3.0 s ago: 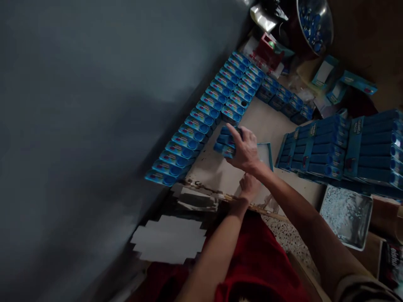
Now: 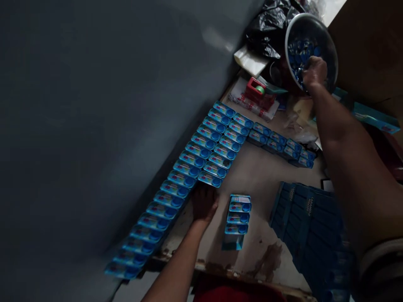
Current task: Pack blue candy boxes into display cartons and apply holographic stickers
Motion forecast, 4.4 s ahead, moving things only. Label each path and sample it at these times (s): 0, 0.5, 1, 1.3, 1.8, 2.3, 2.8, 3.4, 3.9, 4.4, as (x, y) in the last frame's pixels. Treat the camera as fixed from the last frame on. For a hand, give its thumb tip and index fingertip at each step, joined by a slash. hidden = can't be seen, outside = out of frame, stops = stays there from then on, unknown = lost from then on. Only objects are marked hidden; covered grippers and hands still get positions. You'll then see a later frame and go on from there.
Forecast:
teal display carton: (234, 237) (234, 237) (234, 237) (234, 237) (234, 237) (234, 237) (234, 237) (234, 237) (234, 237) (231, 250)
bunch of three blue candy boxes: (215, 170) (215, 170) (215, 170) (215, 170) (215, 170) (215, 170) (215, 169) (214, 162) (222, 295) (238, 245)
left hand: (215, 192)/(214, 189) (216, 191)/(216, 185) (217, 191)/(217, 182) (218, 191)/(219, 182) (218, 191)/(218, 181) (218, 191)/(219, 181) (211, 213)/(216, 204) (213, 242)/(217, 234) (202, 269)/(210, 250) (233, 262)/(230, 239)

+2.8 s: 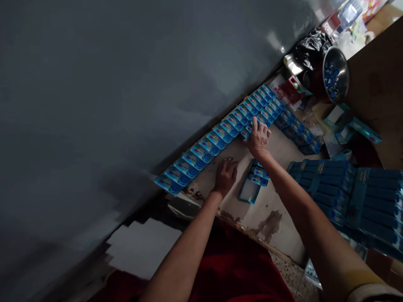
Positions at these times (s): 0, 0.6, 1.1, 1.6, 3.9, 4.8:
bunch of three blue candy boxes: (251, 132) (250, 127) (249, 213) (253, 196) hidden hidden
left hand: (236, 167)/(239, 163) (232, 190)/(234, 188) (227, 202)/(229, 196) (247, 208)/(245, 193) (341, 158)/(331, 149) (255, 160)/(255, 151)
right hand: (245, 141)/(254, 118) (240, 135)/(248, 115) (247, 223)/(249, 204) (250, 206)/(246, 193) (280, 248)/(280, 225) (352, 130)/(357, 122)

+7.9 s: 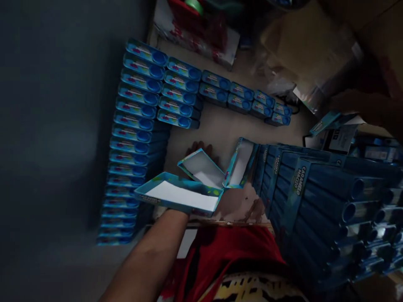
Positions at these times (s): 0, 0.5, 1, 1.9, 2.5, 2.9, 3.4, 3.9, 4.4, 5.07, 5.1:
teal display carton: (179, 195) (179, 195) (179, 195) (188, 246) outside outside outside (187, 232) (164, 265) stops
teal display carton: (201, 169) (201, 169) (201, 169) (206, 180) (202, 185) stops
teal display carton: (327, 123) (378, 6) (240, 208) (249, 218) stops
bunch of three blue candy boxes: (117, 232) (117, 232) (117, 232) (117, 232) (117, 232) (111, 232) (136, 259) (190, 202) (182, 217) stops
bunch of three blue candy boxes: (114, 206) (114, 206) (114, 206) (114, 206) (114, 206) (114, 206) (114, 206) (114, 206) (114, 206) (113, 221) (112, 233)

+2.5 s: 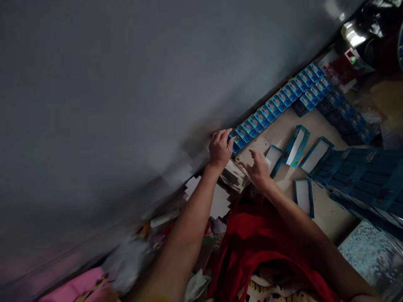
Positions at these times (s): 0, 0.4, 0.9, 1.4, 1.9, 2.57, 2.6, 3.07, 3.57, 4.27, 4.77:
teal display carton: (273, 159) (273, 159) (273, 159) (268, 173) (269, 173) (269, 173) (269, 173) (262, 184) (263, 181) (265, 181) (286, 171)
teal display carton: (296, 146) (296, 146) (296, 146) (296, 146) (296, 146) (296, 146) (296, 146) (296, 146) (296, 146) (299, 145) (294, 196)
teal display carton: (316, 155) (316, 155) (316, 155) (316, 155) (316, 155) (316, 155) (316, 155) (316, 155) (316, 155) (318, 146) (288, 165)
bunch of three blue candy boxes: (234, 143) (229, 145) (246, 164) (275, 157) (279, 158) (279, 158) (279, 158) (279, 158) (279, 158) (277, 156) (301, 151)
bunch of three blue candy boxes: (248, 130) (248, 130) (248, 130) (248, 130) (248, 130) (243, 137) (241, 143) (267, 182) (268, 179) (265, 177) (286, 170)
left hand: (234, 139)/(234, 133) (231, 136)/(231, 134) (223, 165)/(226, 163) (260, 168)/(260, 160) (246, 124)/(243, 117) (241, 127)/(243, 124) (238, 131)/(239, 127) (260, 197)/(262, 176) (261, 188)/(263, 170) (274, 191)/(266, 176) unknown
right hand: (245, 158)/(251, 149) (224, 155)/(234, 138) (240, 177)/(256, 150) (272, 166)/(282, 146) (250, 146)/(264, 131) (239, 146)/(245, 128) (238, 152)/(243, 134) (264, 193)/(263, 184) (263, 187)/(268, 170) (304, 152)/(308, 151) (302, 184)/(299, 182)

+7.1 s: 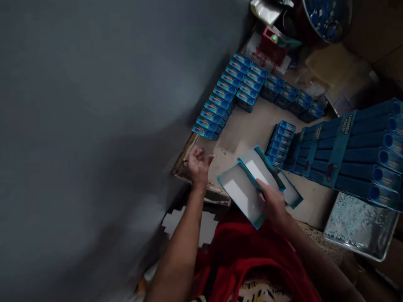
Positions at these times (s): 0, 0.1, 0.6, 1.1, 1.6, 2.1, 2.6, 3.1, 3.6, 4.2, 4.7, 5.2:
teal display carton: (242, 193) (233, 179) (219, 168) (212, 169) (212, 169) (212, 169) (218, 165) (216, 172) (216, 169) (205, 171) (205, 171) (207, 186)
teal display carton: (260, 170) (256, 162) (253, 179) (241, 185) stops
bunch of three blue candy boxes: (208, 125) (208, 125) (208, 125) (208, 125) (209, 127) (204, 126) (220, 128) (211, 151) (209, 148) stops
bunch of three blue candy boxes: (219, 102) (219, 102) (219, 102) (219, 102) (219, 102) (219, 102) (219, 102) (219, 102) (219, 102) (220, 99) (205, 184) (224, 172)
right hand: (262, 193)/(256, 181) (253, 182)/(248, 170) (250, 185)/(257, 179) (207, 132)/(209, 115) (207, 128)/(206, 112) (208, 132)/(200, 108) (221, 136)/(231, 107) (219, 159)/(208, 137) (208, 148)/(208, 122) (215, 106)/(216, 83) (207, 195)/(194, 166) (221, 187)/(212, 181)

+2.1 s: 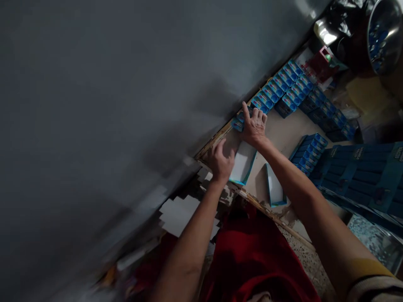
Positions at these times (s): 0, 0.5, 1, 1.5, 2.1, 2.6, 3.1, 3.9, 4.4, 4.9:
teal display carton: (242, 163) (245, 161) (242, 167) (244, 164) (238, 164) (238, 164) (236, 180) (241, 172) hidden hidden
teal display carton: (275, 185) (275, 185) (275, 185) (275, 185) (275, 185) (275, 185) (275, 185) (275, 176) (269, 159) (269, 152)
bunch of three blue candy boxes: (244, 120) (270, 125) (245, 145) (247, 142) (247, 142) (247, 142) (247, 142) (249, 141) hidden hidden
bunch of three blue candy boxes: (264, 99) (264, 99) (264, 99) (264, 99) (261, 99) (254, 176) (247, 170) (242, 166) hidden hidden
left hand: (231, 143)/(227, 135) (235, 161)/(236, 153) (235, 157)/(236, 146) (238, 155)/(238, 143) (226, 174)/(223, 165) (222, 178)/(221, 173) (240, 192)/(233, 174) (247, 184)/(226, 173) unknown
right hand: (243, 126)/(245, 102) (265, 133)/(285, 109) (247, 155)/(244, 131) (242, 142)/(249, 117) (254, 104)/(263, 84) (250, 188)/(255, 155) (242, 184)/(233, 175) (267, 182)/(271, 170) (275, 165)/(278, 161) (277, 110)/(289, 94)

